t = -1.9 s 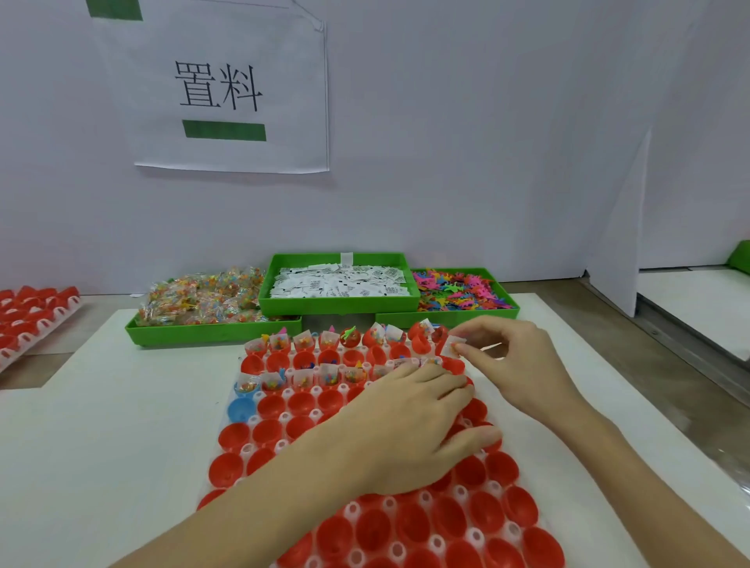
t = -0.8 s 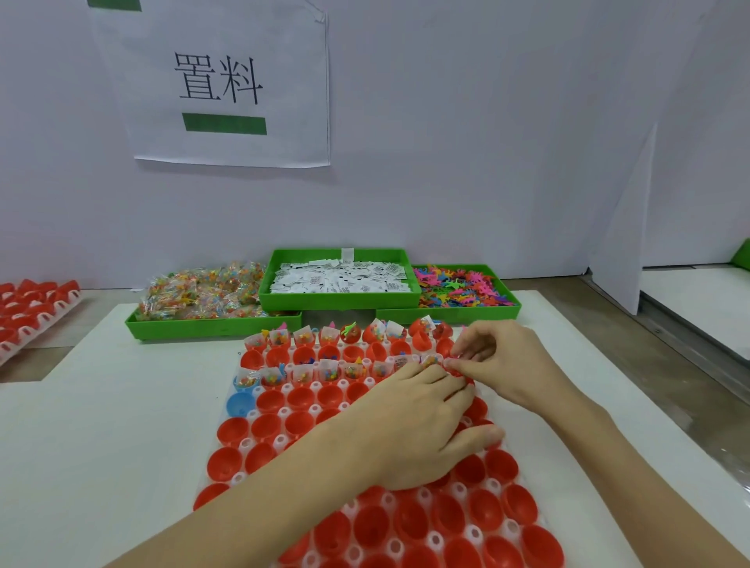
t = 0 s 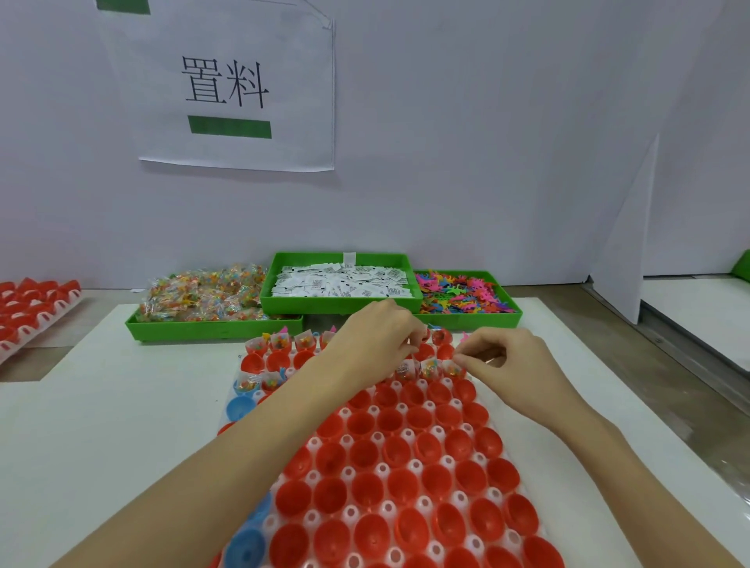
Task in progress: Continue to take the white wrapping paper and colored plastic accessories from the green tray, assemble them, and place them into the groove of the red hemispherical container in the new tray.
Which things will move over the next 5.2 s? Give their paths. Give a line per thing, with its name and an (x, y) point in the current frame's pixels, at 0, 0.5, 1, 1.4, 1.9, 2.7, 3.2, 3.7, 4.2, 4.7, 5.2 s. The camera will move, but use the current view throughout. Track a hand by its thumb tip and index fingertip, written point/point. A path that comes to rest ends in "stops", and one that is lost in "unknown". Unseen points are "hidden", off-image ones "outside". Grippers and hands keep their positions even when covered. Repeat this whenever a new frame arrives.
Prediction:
small clear packet of colored pieces: hidden hidden hidden hidden (196, 294) (250, 357) (246, 369) (243, 369) (257, 373) (276, 414) (275, 411)
small folded white paper: hidden hidden hidden hidden hidden hidden hidden (367, 289) (320, 307) (283, 408) (272, 406)
left hand: (415, 339)/(413, 343) (394, 324)/(407, 321) (201, 309)/(209, 311) (211, 301)/(208, 308) (200, 295)/(187, 295) (254, 369)/(255, 350) (249, 375)/(246, 370) (245, 378)/(243, 370) (261, 390)/(256, 357) (285, 425)/(277, 398) (282, 426)/(276, 394)
right hand: (455, 358)/(456, 361) (457, 346)/(453, 355) (458, 334)/(445, 342) (440, 343)/(428, 351) (447, 342)/(435, 351) (452, 347)/(436, 352) (378, 273)/(370, 269) (371, 285)/(372, 290) (324, 305)/(319, 301) (302, 407)/(282, 406) (470, 284)/(461, 283)

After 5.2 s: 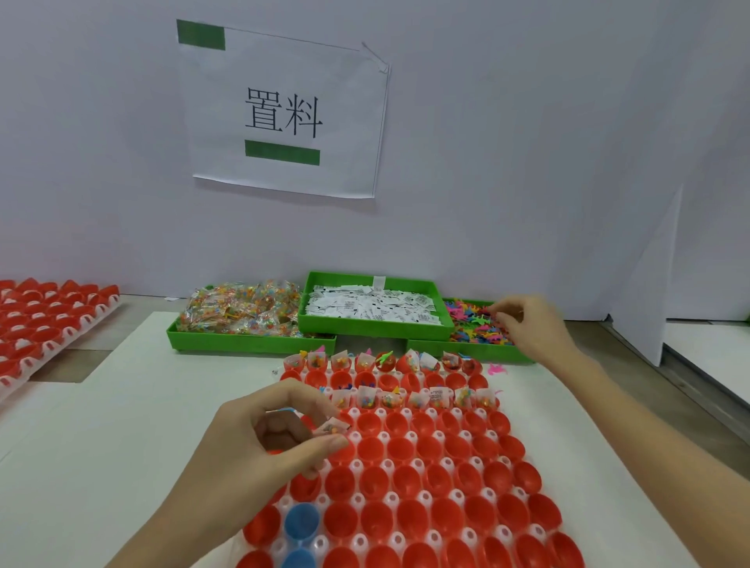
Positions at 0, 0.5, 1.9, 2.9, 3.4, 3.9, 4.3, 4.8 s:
small clear packet of colored pieces: (333, 430) (321, 420) (308, 399) (286, 390) (278, 418) (273, 450) stops
small folded white paper: (329, 425) (318, 417) (307, 396) (286, 384) (279, 414) (274, 443) stops
small yellow plastic toy: hidden hidden (321, 373) (298, 372) (289, 407) (283, 436) (282, 435) (278, 440)
left hand: (341, 445)/(333, 413) (331, 437)/(331, 409) (301, 413)/(301, 392) (290, 400)/(288, 368) (275, 420)/(275, 410) (269, 448)/(268, 440) (270, 454)/(265, 448) (270, 452)/(267, 448)
right hand: (500, 316)/(490, 314) (492, 333)/(492, 333) (333, 375)/(326, 368) (298, 386)/(293, 371) (284, 418)/(284, 410) (274, 437)/(274, 436) (280, 442)/(278, 432) (278, 440)/(271, 439)

